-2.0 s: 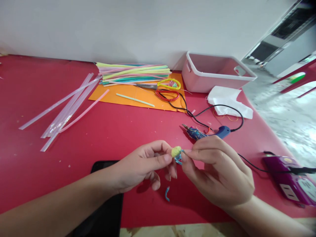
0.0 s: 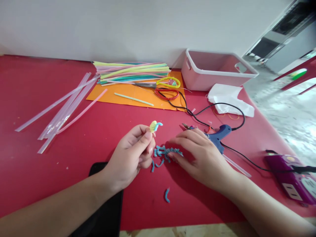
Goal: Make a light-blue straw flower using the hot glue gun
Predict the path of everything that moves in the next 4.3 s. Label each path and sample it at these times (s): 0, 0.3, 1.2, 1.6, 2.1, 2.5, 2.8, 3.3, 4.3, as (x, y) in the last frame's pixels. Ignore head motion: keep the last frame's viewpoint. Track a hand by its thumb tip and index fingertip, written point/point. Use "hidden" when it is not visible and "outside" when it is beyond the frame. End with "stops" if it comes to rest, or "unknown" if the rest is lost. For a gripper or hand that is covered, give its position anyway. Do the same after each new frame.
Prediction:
yellow-centered flower on a stem: (154, 126) (153, 126) (152, 125) (151, 125) (157, 130) (161, 135) (164, 138) (166, 141) (172, 147)
pile of light-blue petal pieces: (167, 153) (168, 157) (179, 165) stops
curved light-blue petal piece: (159, 125) (157, 124) (156, 124) (154, 124) (161, 130) (160, 135) (163, 137) (164, 140) (174, 146)
curved light-blue petal piece: hidden hidden (169, 151) (170, 151) (172, 150) (176, 145) (183, 145) (177, 149) (180, 151)
left hand: (158, 133)/(149, 141) (158, 131)/(149, 141) (156, 132)/(150, 141) (154, 131)/(149, 141) (158, 136)/(155, 143) (163, 139)/(158, 149) (165, 144)/(159, 153) (170, 148)/(164, 154) (175, 154)/(169, 160)
right hand: (172, 152)/(171, 147) (174, 157)/(172, 159) (172, 151)/(165, 150) (164, 153)/(165, 155) (177, 149)/(168, 150) (178, 150)/(172, 145) (182, 148)/(183, 144) (181, 150)/(177, 150) (185, 153)/(186, 154)

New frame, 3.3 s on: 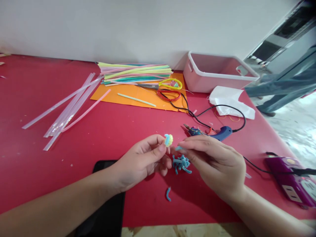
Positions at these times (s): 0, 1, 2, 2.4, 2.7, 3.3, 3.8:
yellow-centered flower on a stem: (169, 140) (174, 146) (177, 151) (176, 151) (177, 152) (178, 155) (160, 128)
curved light-blue petal piece: (167, 139) (176, 145) hidden hidden hidden hidden hidden
curved light-blue petal piece: (179, 148) (182, 150) (182, 152) (182, 152) (183, 154) (185, 159) (167, 125)
left hand: (173, 147)/(167, 153) (177, 152)/(171, 159) (179, 158)/(173, 164) (178, 157)/(169, 165) (179, 156)/(172, 165) (181, 159)/(173, 167) (160, 133)/(154, 142)
right hand: (182, 149)/(179, 149) (187, 152)/(188, 152) (188, 155)/(187, 159) (190, 158)/(195, 156) (181, 161)/(185, 161) (182, 163)/(186, 166) (168, 151)/(159, 149)

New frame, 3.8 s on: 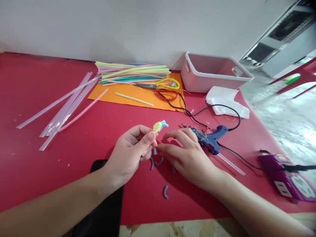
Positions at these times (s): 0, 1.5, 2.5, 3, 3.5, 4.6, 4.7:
yellow-centered flower on a stem: (157, 127) (166, 139) (173, 147) (172, 146) (174, 147) (165, 138) (155, 128)
curved light-blue petal piece: hidden (179, 152) (176, 149) (177, 147) (178, 148) (170, 137) hidden
left hand: (158, 132)/(152, 141) (169, 141)/(161, 154) (174, 148)/(169, 163) (174, 148)/(169, 163) (175, 151)/(169, 163) (167, 141)/(161, 154) (159, 132)/(152, 143)
right hand: (166, 150)/(157, 148) (181, 154)/(183, 153) (183, 150)/(183, 150) (180, 155)/(186, 146) (178, 152)/(186, 150) (188, 155)/(189, 150) (188, 146)/(190, 140)

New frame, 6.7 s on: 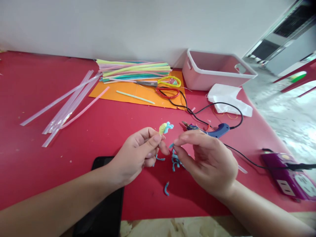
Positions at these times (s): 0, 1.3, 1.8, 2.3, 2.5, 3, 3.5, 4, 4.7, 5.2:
yellow-centered flower on a stem: (164, 128) (168, 134) (169, 136) (170, 133) (170, 135) (174, 143) (175, 147) (173, 145) (175, 147) (176, 146)
curved light-blue petal piece: (172, 146) (181, 147) (181, 150) (181, 150) (182, 147) (182, 151) (180, 150) stops
left hand: (164, 134)/(158, 145) (169, 145)/(160, 149) (170, 140)/(161, 146) (170, 141)/(163, 145) (171, 144)/(159, 146) (176, 150)/(164, 156) (172, 153)/(164, 157) (172, 151)/(162, 155) (175, 153)/(163, 158) (176, 154)/(163, 158)
right hand: (179, 149)/(180, 142) (187, 148)/(186, 149) (189, 150)/(186, 152) (189, 150)/(185, 152) (190, 148)/(190, 152) (187, 151)/(189, 161) (183, 152)/(186, 163) (182, 151)/(184, 151) (187, 154)/(190, 159) (188, 152)/(189, 158)

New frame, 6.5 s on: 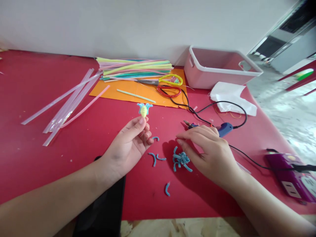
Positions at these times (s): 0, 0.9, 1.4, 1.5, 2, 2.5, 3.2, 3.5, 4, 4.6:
yellow-centered flower on a stem: (144, 111) (145, 110) (159, 121) (163, 125) (169, 133) (168, 135) (167, 131) (170, 135) (175, 143) (176, 144)
curved light-blue petal piece: hidden (176, 161) (178, 155) (180, 156) (180, 158) (180, 159) (180, 155) (181, 154) (185, 147) (181, 147)
left hand: (148, 117)/(144, 121) (149, 117)/(144, 121) (163, 133)/(154, 133) (165, 137)/(158, 136) (168, 144)/(158, 141) (171, 147)/(157, 146) (169, 141)/(157, 143) (170, 146)/(160, 147) (180, 157)/(164, 156) (179, 155)/(163, 156)
right hand: (182, 140)/(179, 140) (181, 152)/(181, 153) (179, 160)/(185, 163) (178, 164)/(187, 164) (182, 159)/(181, 158) (181, 162)/(180, 153) (182, 158)/(186, 148) (185, 156)/(199, 142) (191, 151)/(204, 146) (190, 152)/(199, 140)

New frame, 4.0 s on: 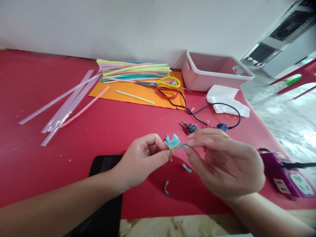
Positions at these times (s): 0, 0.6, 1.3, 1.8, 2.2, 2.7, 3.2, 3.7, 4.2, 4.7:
yellow-centered flower on a stem: (173, 142) (174, 142) (175, 144) (162, 125) (166, 130) (169, 134) (170, 134) (166, 133) (176, 143) (177, 145)
curved light-blue petal piece: (187, 169) (187, 169) (187, 169) (185, 166) (179, 161) (176, 155) (178, 150) (177, 147) (188, 153) (184, 155)
left hand: (179, 155)/(163, 154) (178, 153)/(162, 154) (179, 155)/(164, 156) (161, 133)/(153, 138) (164, 138)/(158, 140) (171, 143)/(161, 145) (171, 143)/(163, 145) (171, 144)/(162, 145) (177, 151)/(167, 151) (180, 154)/(171, 155)
right hand: (189, 150)/(201, 144) (187, 150)/(196, 138) (188, 150)/(193, 141) (188, 167)/(186, 165) (185, 165)/(185, 170) (185, 151)/(180, 155) (187, 151)/(188, 148) (180, 157)/(182, 150) (193, 153)/(193, 156) (189, 156)/(194, 166)

